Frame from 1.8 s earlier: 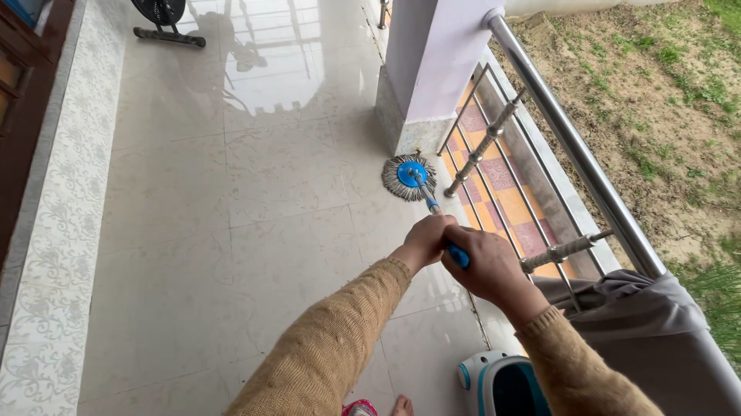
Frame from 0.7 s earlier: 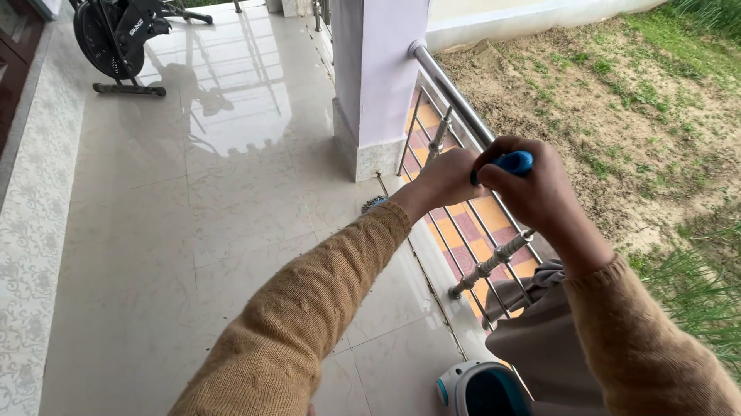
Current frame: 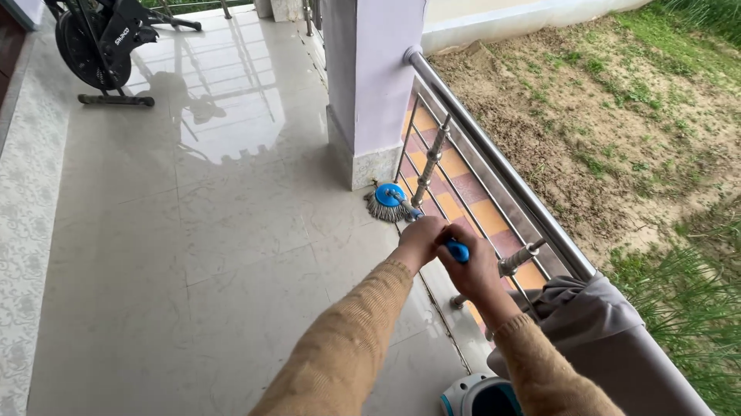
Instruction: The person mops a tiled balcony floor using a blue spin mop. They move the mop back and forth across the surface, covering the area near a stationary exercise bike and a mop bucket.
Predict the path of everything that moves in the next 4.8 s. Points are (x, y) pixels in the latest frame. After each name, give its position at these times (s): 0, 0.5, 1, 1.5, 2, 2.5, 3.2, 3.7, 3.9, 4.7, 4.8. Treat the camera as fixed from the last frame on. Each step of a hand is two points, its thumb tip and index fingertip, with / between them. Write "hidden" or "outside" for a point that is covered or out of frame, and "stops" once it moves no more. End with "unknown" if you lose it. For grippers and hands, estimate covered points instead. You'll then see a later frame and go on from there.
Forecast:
blue spin mop: (393, 198) (402, 228) (400, 252) (388, 312) (386, 382) outside outside (331, 398) (326, 382) outside outside
left hand: (445, 233)/(444, 238) (477, 264)/(465, 268) (452, 305)/(449, 303) (459, 399)/(460, 395) outside outside outside outside outside outside outside
right hand: (438, 250)/(437, 241) (470, 288)/(470, 278) (444, 332)/(447, 321) outside outside outside outside outside outside outside outside

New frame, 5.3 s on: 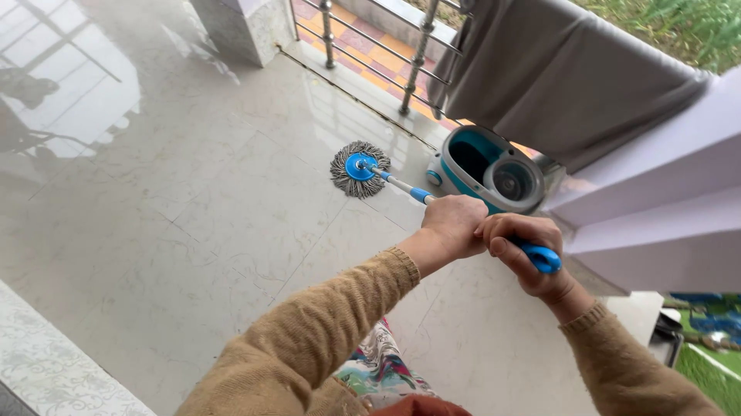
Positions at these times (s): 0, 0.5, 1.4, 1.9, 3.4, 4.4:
blue spin mop: (364, 168) (305, 80) (301, 102) (347, 183) (342, 265) (131, 128)
left hand: (483, 232)/(472, 235) (387, 146)/(390, 153) (395, 133)/(397, 143) (447, 169)/(439, 178) (370, 208)/(358, 205) (229, 187)/(228, 174)
right hand: (493, 236)/(497, 256) (376, 150)/(376, 152) (403, 140)/(404, 145) (476, 165)/(483, 179) (348, 218)/(366, 201) (219, 191)/(230, 182)

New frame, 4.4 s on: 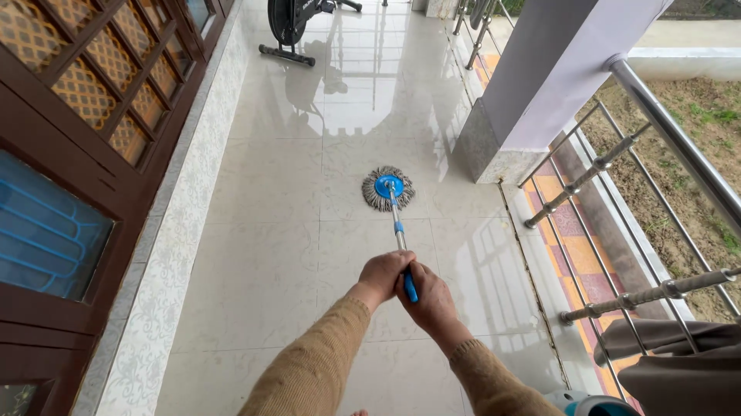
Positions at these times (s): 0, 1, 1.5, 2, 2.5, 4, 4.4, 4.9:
blue spin mop: (390, 190) outside (321, 409) (276, 225) (220, 336) (105, 251) outside (67, 202)
left hand: (400, 275)/(409, 266) outside outside (317, 297)/(326, 286) (287, 374)/(293, 353) (176, 294)/(191, 279) (91, 391)/(117, 369) (137, 281)/(143, 278)
right hand: (398, 280)/(409, 280) outside outside (303, 307)/(318, 302) (255, 394)/(288, 390) (145, 300)/(175, 292) (16, 408)/(71, 398) (90, 290)/(118, 289)

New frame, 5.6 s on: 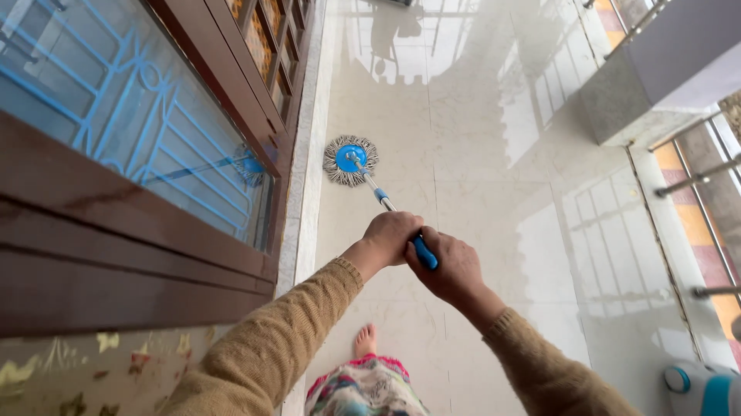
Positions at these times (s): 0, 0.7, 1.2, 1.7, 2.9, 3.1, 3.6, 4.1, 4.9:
blue spin mop: (353, 159) (399, 394) (358, 214) (438, 273) (570, 317) (595, 294) outside outside outside
left hand: (408, 245)/(413, 236) outside (421, 299)/(424, 299) outside/(550, 405) (632, 385)/(623, 377) (602, 366)/(609, 357) outside outside outside
right hand: (407, 250)/(421, 244) outside (431, 335)/(432, 314) outside (685, 392)/(659, 406) (638, 390)/(630, 406) outside outside outside

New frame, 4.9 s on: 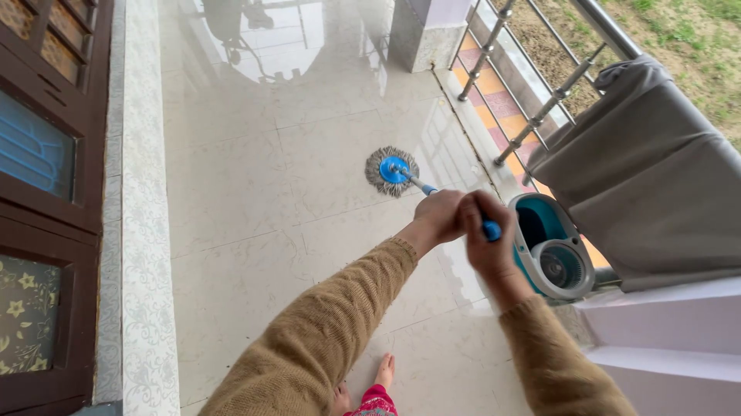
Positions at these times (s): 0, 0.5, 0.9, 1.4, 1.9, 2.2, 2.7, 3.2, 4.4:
blue spin mop: (396, 170) (445, 178) (531, 191) (533, 200) (397, 255) (287, 269) (182, 263) (214, 203) (246, 149)
left hand: (462, 215)/(464, 216) (499, 226)/(505, 224) (604, 223)/(604, 222) (588, 230)/(585, 231) (468, 254)/(463, 256) (369, 266)/(365, 267) (282, 240)/(279, 247) (309, 187)/(305, 193) (286, 80)/(293, 97)
right hand: (470, 200)/(463, 217) (513, 223)/(509, 239) (653, 204)/(651, 231) (631, 230)/(625, 241) (492, 267)/(494, 279) (369, 283)/(375, 292) (256, 256)/(263, 263) (307, 184)/(309, 197) (296, 46)/(304, 56)

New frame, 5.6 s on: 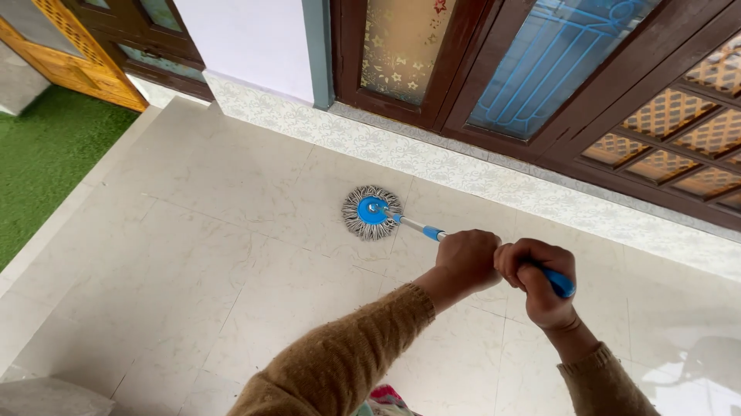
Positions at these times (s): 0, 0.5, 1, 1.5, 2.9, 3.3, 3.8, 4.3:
blue spin mop: (375, 210) (396, 166) (442, 212) (458, 262) (452, 326) (347, 284) outside (331, 410)
left hand: (489, 258)/(491, 264) (484, 202)/(484, 207) (540, 195)/(534, 196) (554, 246)/(549, 245) (516, 265)/(511, 268) (426, 275)/(422, 266) (539, 319)/(541, 324) (423, 353)/(419, 349)
right hand: (516, 267)/(510, 284) (506, 197)/(503, 212) (571, 185)/(579, 200) (612, 261)/(609, 269) (594, 292)/(593, 297) (479, 297)/(480, 300) (655, 349)/(649, 354) (492, 398)/(488, 404)

